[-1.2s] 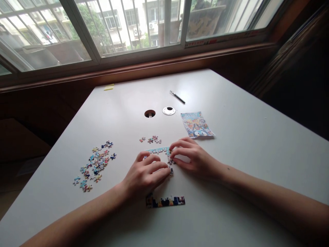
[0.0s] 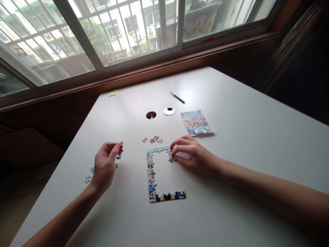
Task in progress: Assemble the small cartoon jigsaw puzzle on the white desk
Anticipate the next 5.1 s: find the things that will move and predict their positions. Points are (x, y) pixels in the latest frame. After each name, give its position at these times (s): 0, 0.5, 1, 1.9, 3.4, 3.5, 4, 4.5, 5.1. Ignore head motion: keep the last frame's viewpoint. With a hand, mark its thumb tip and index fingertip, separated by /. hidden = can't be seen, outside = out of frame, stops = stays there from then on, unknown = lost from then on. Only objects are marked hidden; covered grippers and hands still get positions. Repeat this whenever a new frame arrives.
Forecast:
dark multicolored edge puzzle piece: (121, 143) (175, 167) (175, 164) (175, 164) (174, 165) (174, 165) (174, 165) (174, 165) hidden
pinkish edge puzzle piece: (144, 140) (144, 140) (144, 140) (144, 140) (145, 140) (145, 140) (146, 141) (143, 143) (172, 169)
left hand: (119, 146)/(120, 145) (171, 170)/(178, 170) (170, 167)/(177, 165) (168, 172)/(176, 168) (142, 143)/(149, 139) (143, 143)/(148, 140) (145, 143)/(148, 140) (143, 143)/(145, 143) (170, 171)/(176, 173)
right hand: (176, 157)/(173, 159) (176, 157)/(174, 158) (175, 156)/(174, 158) (178, 161)/(174, 158) (182, 149)/(178, 149) (181, 150)/(178, 150) (180, 152)/(177, 153) (179, 154)/(175, 154) (175, 162)/(174, 162)

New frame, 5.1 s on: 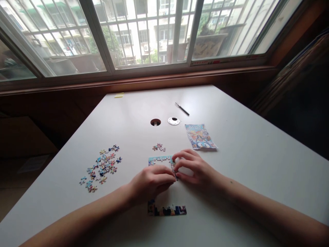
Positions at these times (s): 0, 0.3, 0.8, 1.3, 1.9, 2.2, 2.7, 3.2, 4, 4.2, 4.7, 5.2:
pinkish edge puzzle piece: (175, 180) (178, 184) (180, 184) (180, 183) hidden hidden hidden hidden hidden hidden hidden (178, 182)
left hand: (173, 183)/(179, 185) (174, 189)/(182, 191) (177, 190)/(184, 191) (178, 188)/(182, 187) (178, 186)/(179, 186) (176, 186)/(179, 186) (176, 198)/(181, 190) (177, 199)/(181, 195) (179, 204)/(181, 198) (177, 205)/(183, 197) (173, 197)/(181, 193) (153, 157)/(158, 157)

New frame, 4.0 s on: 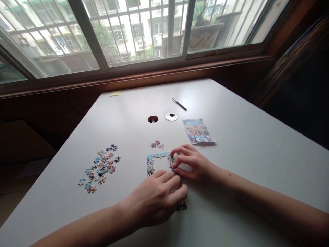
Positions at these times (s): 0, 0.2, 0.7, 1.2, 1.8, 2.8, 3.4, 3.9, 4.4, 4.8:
left hand: (179, 199)/(181, 194) (176, 201)/(182, 192) (173, 193)/(180, 188) (151, 154)/(156, 154) (145, 150)/(153, 149) (148, 151)/(156, 149) (148, 148)/(154, 144) (148, 146)/(149, 146) (150, 148)/(151, 147) (145, 148)/(149, 145)
right hand: (177, 169)/(177, 169) (177, 169)/(177, 169) (177, 168)/(177, 169) (177, 169)/(176, 168) (181, 159)/(176, 160) (179, 165)/(175, 165) (180, 163)/(178, 162) stops

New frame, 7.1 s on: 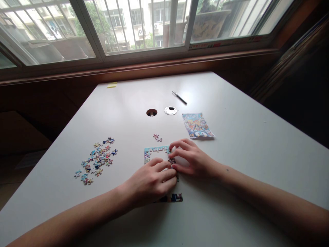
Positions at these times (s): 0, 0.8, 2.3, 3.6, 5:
left hand: (173, 180)/(173, 181) (174, 180)/(175, 183) (172, 177)/(172, 182) (174, 183)/(173, 185) (165, 170)/(174, 170)

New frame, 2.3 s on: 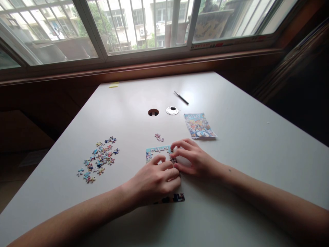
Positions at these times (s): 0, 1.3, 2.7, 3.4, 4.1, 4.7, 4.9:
left hand: (174, 177)/(174, 181) (175, 182)/(174, 185) (167, 170)/(176, 170) (152, 194)/(154, 162) (151, 189)/(156, 161) stops
right hand: (176, 164)/(174, 160) (176, 164)/(173, 160) (176, 165)/(174, 160) (176, 170)/(174, 161) (179, 153)/(177, 153) (159, 133)/(152, 134) (161, 135)/(154, 137)

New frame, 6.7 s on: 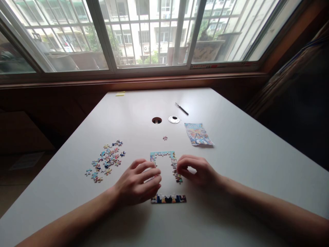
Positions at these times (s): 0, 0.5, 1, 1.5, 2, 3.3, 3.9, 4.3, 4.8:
pink and blue puzzle piece: (178, 172) (181, 174) (181, 177) (181, 181) hidden (181, 184) (181, 185) stops
left hand: (158, 185)/(166, 179) (175, 183)/(185, 179) (180, 187)/(183, 187) (181, 188)/(180, 190) (180, 189)/(182, 188) (177, 190)/(183, 186) (173, 187)/(180, 188) (168, 180)/(178, 181) (151, 168)/(156, 168)
right hand: (180, 171)/(180, 174) (181, 177)/(183, 177) (178, 171)/(177, 170) (178, 171)/(177, 172) (177, 173)/(177, 172) (178, 172)/(177, 172) (178, 172)/(178, 172) (183, 154)/(179, 156) (163, 136)/(163, 137)

